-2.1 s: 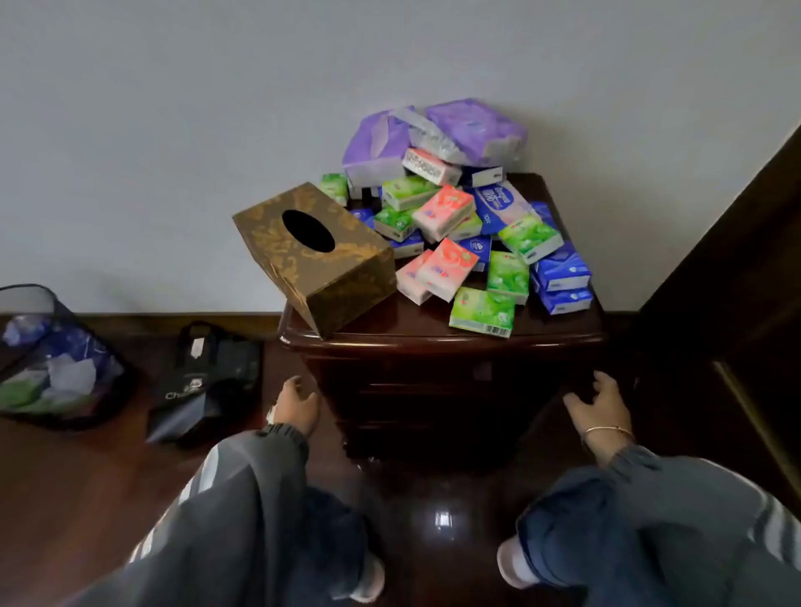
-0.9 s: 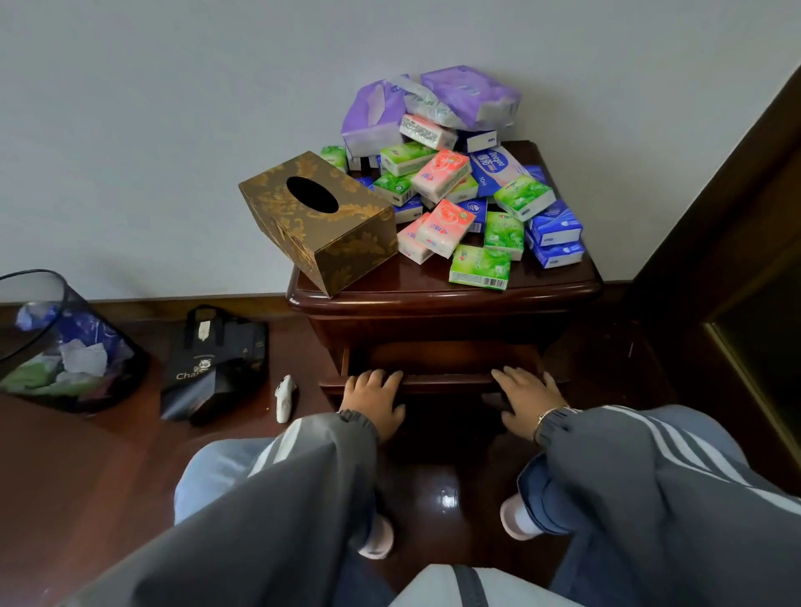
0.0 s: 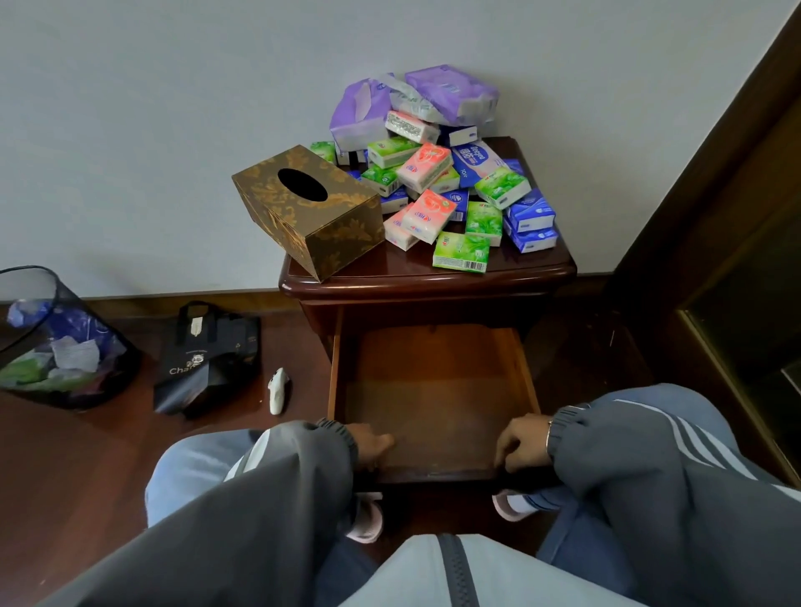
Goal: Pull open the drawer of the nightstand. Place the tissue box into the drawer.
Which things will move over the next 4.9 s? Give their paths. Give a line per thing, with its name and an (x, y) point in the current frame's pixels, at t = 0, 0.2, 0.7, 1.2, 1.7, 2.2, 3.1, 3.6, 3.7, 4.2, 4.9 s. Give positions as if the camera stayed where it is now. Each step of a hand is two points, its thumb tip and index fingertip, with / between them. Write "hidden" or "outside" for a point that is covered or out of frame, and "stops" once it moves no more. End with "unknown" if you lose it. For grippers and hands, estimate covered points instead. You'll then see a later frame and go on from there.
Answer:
green tissue pack: (461, 252) (461, 252) (461, 252) (472, 254) (450, 196) (440, 216) (443, 228) (434, 230) (427, 237) (357, 326) (284, 408)
green tissue pack: (502, 188) (502, 188) (502, 188) (498, 185) (508, 160) (411, 211) (415, 221) (404, 222) (398, 229) (326, 312) (258, 401)
pair of blue tissue packs: (531, 223) (531, 223) (531, 223) (531, 223) (531, 223) (529, 211) (527, 225) (530, 229) (530, 228) (556, 263) (388, 419)
left hand: (394, 435)/(374, 446) (393, 437)/(376, 451) (439, 249)/(434, 236) (473, 267)/(464, 218) (472, 193)/(443, 187) (454, 194)/(447, 193) (457, 210)/(447, 206) (451, 213)/(443, 207) (444, 221)/(439, 210) (370, 315)/(371, 304) (296, 392)/(290, 395)
right hand: (503, 463)/(494, 465) (498, 456)/(494, 461) (545, 246)/(535, 237) (481, 202)/(509, 166) (504, 169)/(526, 145) (519, 194)/(537, 180) (507, 232)/(544, 222) (513, 237)/(550, 224) (507, 244)/(549, 226) (538, 286)/(551, 275) (377, 446)/(400, 422)

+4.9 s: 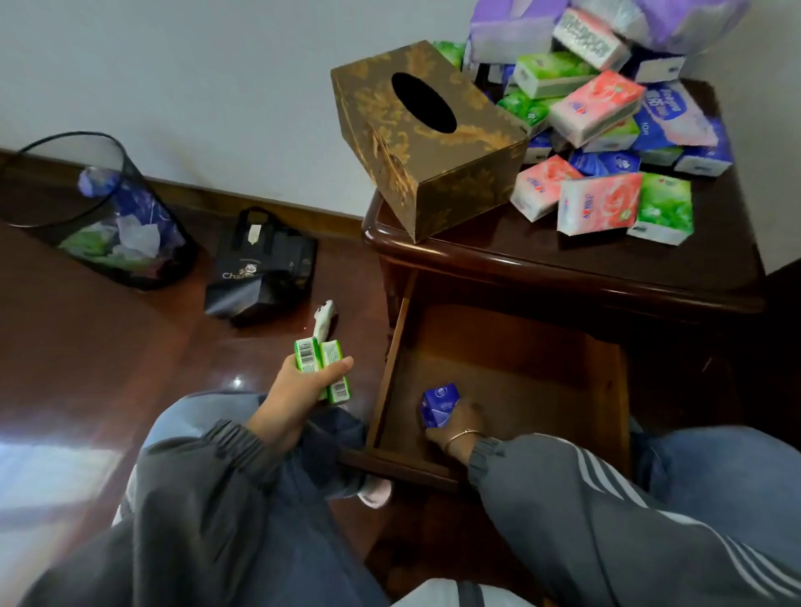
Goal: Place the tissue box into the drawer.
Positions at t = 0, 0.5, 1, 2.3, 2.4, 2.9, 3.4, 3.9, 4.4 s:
green tissue pack: (334, 370) (353, 358) (368, 364) (455, 439) (454, 441) (434, 441) (433, 441) hidden hidden
green tissue pack: (309, 360) (329, 346) (346, 350) (435, 435) stops
pair of blue tissue packs: (439, 405) (408, 428) (399, 430) stops
left hand: (352, 362)/(344, 359) (367, 348)/(347, 339) (385, 358)/(371, 350) (392, 398)/(387, 391) (394, 398)/(387, 390) (397, 400)/(388, 391) (398, 409)/(388, 393) (438, 379)/(423, 348) (617, 195)/(570, 167)
right hand: (422, 432)/(450, 410) (404, 421)/(415, 421) (417, 390)/(417, 392) (441, 427)/(452, 427) (443, 430)/(449, 426) (442, 448)/(448, 448) (433, 441)/(436, 435) (506, 413)/(488, 389) (637, 227)/(667, 179)

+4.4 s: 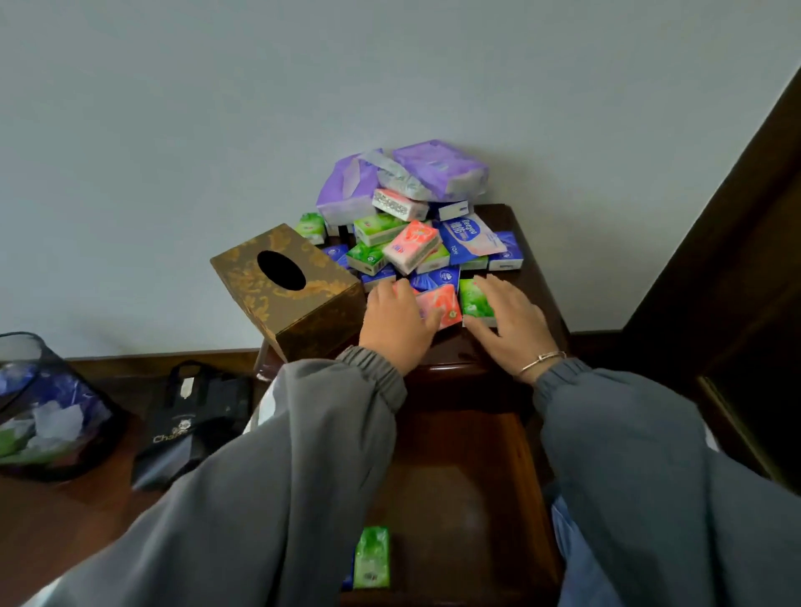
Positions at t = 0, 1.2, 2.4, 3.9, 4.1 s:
pair of pink tissue packs: (434, 305) (427, 339) (411, 332) (370, 379) (367, 379)
blue tissue pack: (506, 252) (506, 252) (520, 260) (426, 296) (421, 296)
blue tissue pack: (436, 278) (436, 278) (436, 278) (436, 278) (431, 336)
green tissue pack: (477, 300) (494, 302) (484, 311) stops
left hand: (437, 301)/(405, 286) (445, 338)/(393, 326) (423, 323)/(391, 313) (372, 371)/(390, 373) (368, 370)/(389, 371)
right hand: (466, 318)/(478, 279) (485, 320)/(493, 305) (499, 277)/(525, 252) (409, 307)/(433, 288) (393, 328)/(435, 288)

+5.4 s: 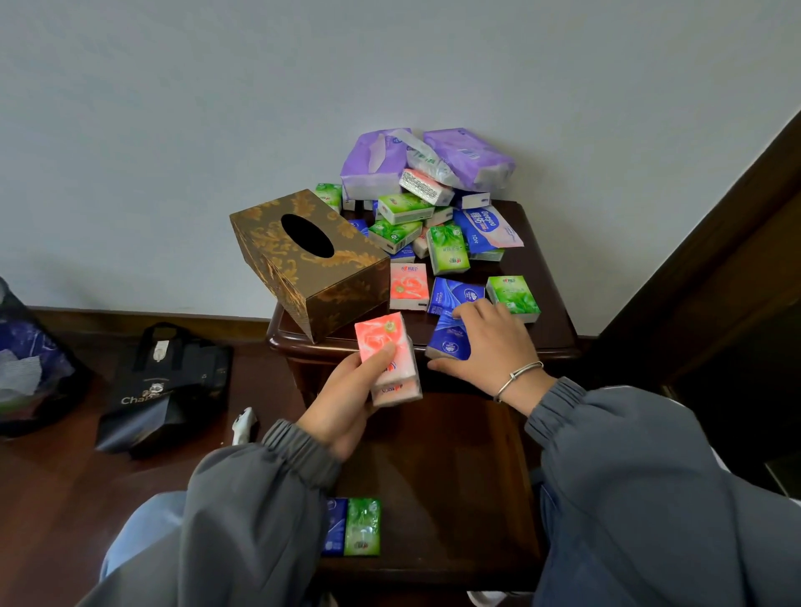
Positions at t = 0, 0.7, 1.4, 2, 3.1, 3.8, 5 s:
pair of pink tissue packs: (388, 358) (381, 366) (370, 383) (386, 377) (399, 409) (381, 429) (303, 462)
blue tissue pack: (454, 297) (448, 305) (453, 304) (440, 344) (427, 401) (418, 426) hidden
blue tissue pack: (449, 338) (461, 288) (450, 287) (463, 334) (453, 395) (444, 423) (404, 524)
left hand: (397, 343)/(411, 348) (390, 352)/(403, 353) (379, 370)/(393, 371) (395, 362)/(397, 359) (436, 406)/(429, 388) (418, 430)/(411, 413) (309, 448)/(298, 459)
right hand: (426, 362)/(455, 316) (465, 319)/(443, 273) (449, 316)/(459, 268) (441, 355)/(464, 306) (458, 369)/(438, 356) (441, 414)/(420, 419) (396, 523)/(408, 522)

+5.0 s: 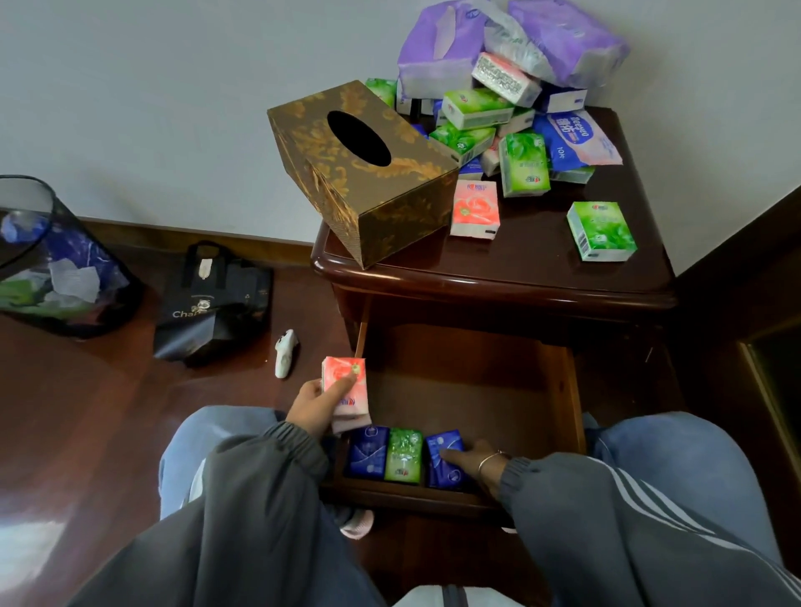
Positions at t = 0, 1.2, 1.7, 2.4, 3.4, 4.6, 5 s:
pair of pink tissue packs: (347, 390) (391, 397) (473, 414) (479, 461) stops
left hand: (354, 378)/(341, 386) (395, 380)/(403, 386) (350, 387)/(324, 383) (361, 420)/(352, 417) (368, 418)/(353, 415) (537, 175)/(511, 154) (537, 171)/(499, 147)
right hand: (437, 455)/(447, 454) (400, 398)/(406, 400) (471, 415)/(485, 412) (481, 440)/(497, 402) (474, 456)/(480, 451) (572, 240)/(585, 199) (573, 242)/(588, 197)

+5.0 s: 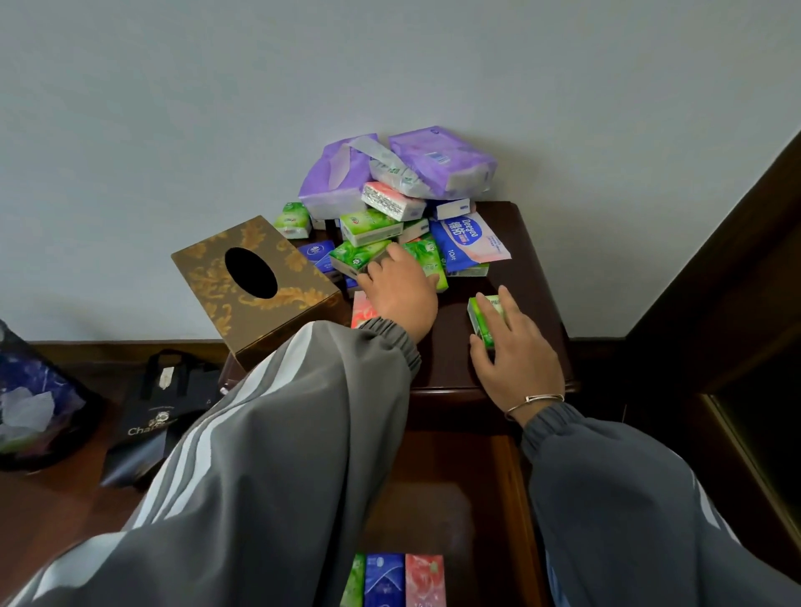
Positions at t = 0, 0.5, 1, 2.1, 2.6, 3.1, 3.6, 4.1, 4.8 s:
green tissue pack: (486, 319) (490, 320) (437, 380) (344, 413) (343, 396) (345, 400) (344, 398) (343, 398) (332, 392)
green tissue pack: (427, 263) (420, 283) (374, 390) (342, 430) hidden hidden hidden hidden hidden
pair of green tissue packs: (365, 240) (365, 240) (365, 240) (365, 240) (365, 240) (352, 244) (356, 249) (364, 251) (432, 251)
left hand: (433, 274)/(395, 256) (426, 283)/(410, 282) (355, 356)/(389, 365) (352, 407)/(357, 387) (352, 394)/(343, 369) (352, 397)/(342, 370) (351, 396)/(342, 369) (349, 394)/(342, 369) (347, 388)/(347, 368)
right hand: (474, 337)/(480, 294) (475, 342)/(501, 301) (439, 439)/(430, 353) (361, 423)/(339, 398) (376, 293)/(372, 271) (339, 284)/(346, 223) (342, 272)/(360, 228) (368, 282)/(351, 237) (445, 267)/(459, 219)

